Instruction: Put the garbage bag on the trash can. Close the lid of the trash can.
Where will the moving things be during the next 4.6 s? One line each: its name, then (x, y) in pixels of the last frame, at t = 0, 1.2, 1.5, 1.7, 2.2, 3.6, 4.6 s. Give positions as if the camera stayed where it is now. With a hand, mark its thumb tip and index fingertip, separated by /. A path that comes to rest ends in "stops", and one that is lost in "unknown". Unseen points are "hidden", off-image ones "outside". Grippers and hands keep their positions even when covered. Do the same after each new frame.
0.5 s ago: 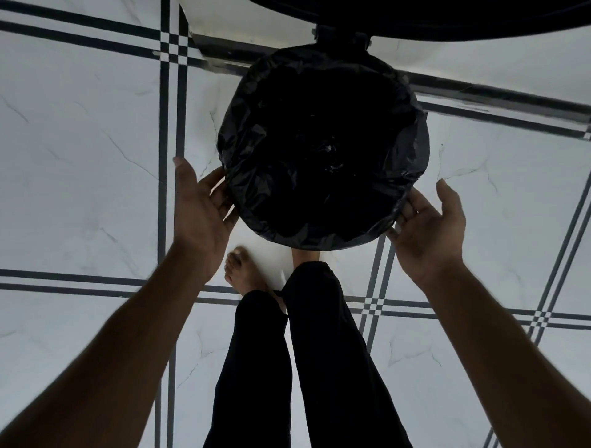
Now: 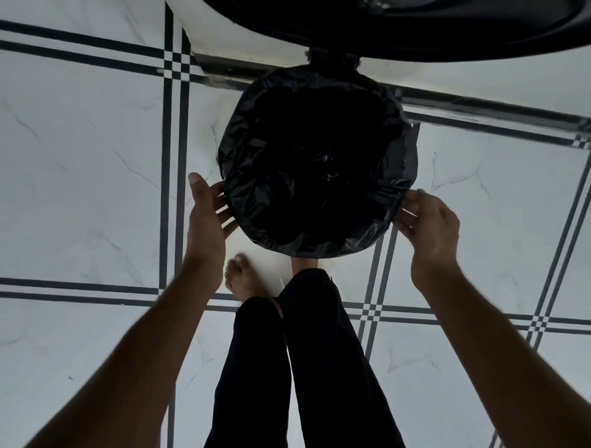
black garbage bag: (319, 161) (318, 163) (329, 158) (330, 157) (329, 162) (307, 258) hidden
round black trash can lid: (397, 26) (397, 26) (397, 26) (397, 26) (397, 26) (326, 148) (307, 134)
left hand: (187, 174)/(233, 177) (239, 174)/(223, 157) (239, 175)/(223, 165) (239, 176)/(222, 165) (235, 175)/(226, 165) (231, 190)/(207, 154) (224, 189)/(238, 185)
right hand: (417, 197)/(401, 195) (327, 181)/(322, 155) (292, 177)/(297, 165) (293, 178)/(298, 158) (299, 174)/(304, 168) (447, 214)/(434, 186) (389, 182)/(395, 158)

